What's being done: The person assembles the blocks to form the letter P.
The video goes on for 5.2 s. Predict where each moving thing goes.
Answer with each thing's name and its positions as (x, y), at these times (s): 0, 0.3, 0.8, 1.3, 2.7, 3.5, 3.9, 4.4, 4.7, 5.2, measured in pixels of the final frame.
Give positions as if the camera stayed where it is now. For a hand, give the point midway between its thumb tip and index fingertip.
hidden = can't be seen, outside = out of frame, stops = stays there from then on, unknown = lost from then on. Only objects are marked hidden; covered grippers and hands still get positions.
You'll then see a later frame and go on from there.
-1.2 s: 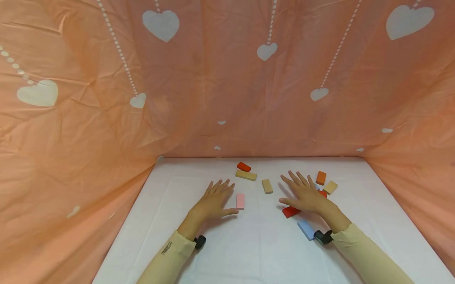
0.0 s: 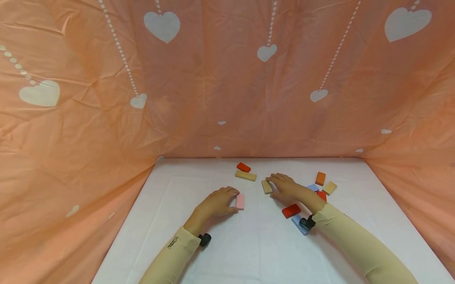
pink rectangular block: (240, 201) (240, 201) (241, 202) (245, 202) (258, 211) (259, 214) stops
natural wood block: (267, 187) (267, 187) (268, 193) (268, 204) (263, 233) stops
left hand: (236, 202) (236, 203) (236, 204) (240, 203) (253, 213) (252, 214) stops
right hand: (266, 188) (266, 187) (268, 194) (268, 205) (264, 234) (266, 238) (265, 239) (263, 239) (264, 239) (269, 227)

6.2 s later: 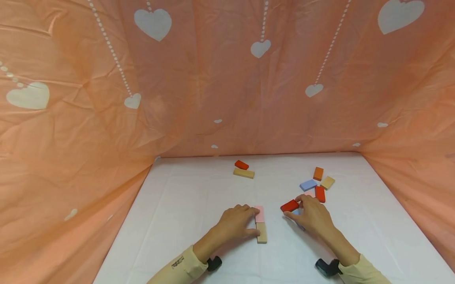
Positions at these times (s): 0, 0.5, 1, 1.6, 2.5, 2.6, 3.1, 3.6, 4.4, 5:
red block: (289, 207) (283, 206) (281, 204) (263, 197) (257, 198) stops
right hand: (288, 210) (282, 208) (280, 207) (263, 197) (257, 199) (257, 200) (257, 199) (257, 197) (252, 177) (248, 177)

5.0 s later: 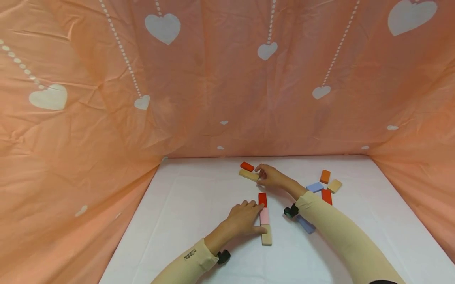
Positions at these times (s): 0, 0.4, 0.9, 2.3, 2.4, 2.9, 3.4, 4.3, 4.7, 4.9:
long natural wood block: (249, 175) (247, 177) (246, 177) (250, 181) (251, 182) (259, 183) stops

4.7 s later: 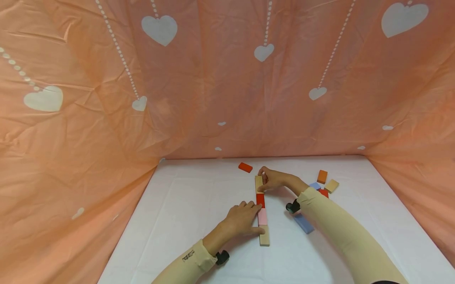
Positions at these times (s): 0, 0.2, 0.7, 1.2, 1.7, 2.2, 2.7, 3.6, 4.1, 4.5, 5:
orange-red block: (245, 167) (245, 167) (245, 167) (245, 167) (243, 168) (242, 169) (243, 172) (257, 169) stops
right hand: (256, 184) (256, 183) (254, 174) (245, 168) (242, 169) (239, 170) (241, 172) (256, 170) stops

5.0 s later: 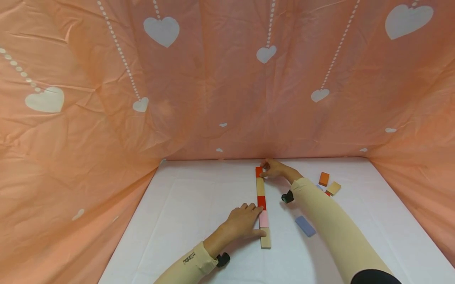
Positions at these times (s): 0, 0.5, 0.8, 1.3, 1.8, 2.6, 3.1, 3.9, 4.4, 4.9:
light blue block: (320, 187) (320, 187) (320, 187) (320, 187) (320, 187) (320, 187) (312, 190) (295, 182) (283, 176) (274, 172)
left hand: (261, 223) (261, 223) (261, 222) (261, 217) (259, 214) (260, 208) stops
right hand: (259, 172) (259, 173) (259, 173) (266, 171) (281, 174) (309, 188) (311, 191) (294, 183) (282, 178) (273, 173)

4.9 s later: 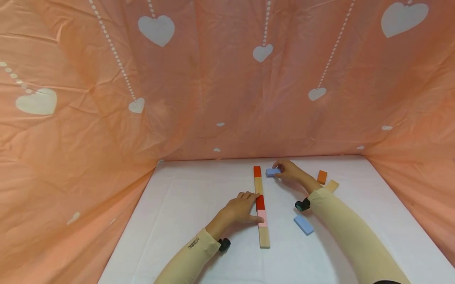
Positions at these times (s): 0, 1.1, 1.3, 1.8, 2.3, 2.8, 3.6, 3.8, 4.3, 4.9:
right hand: (272, 173) (269, 170) (269, 169) (268, 169) (276, 167) (293, 169) (319, 175) (322, 177) (322, 180) (317, 180)

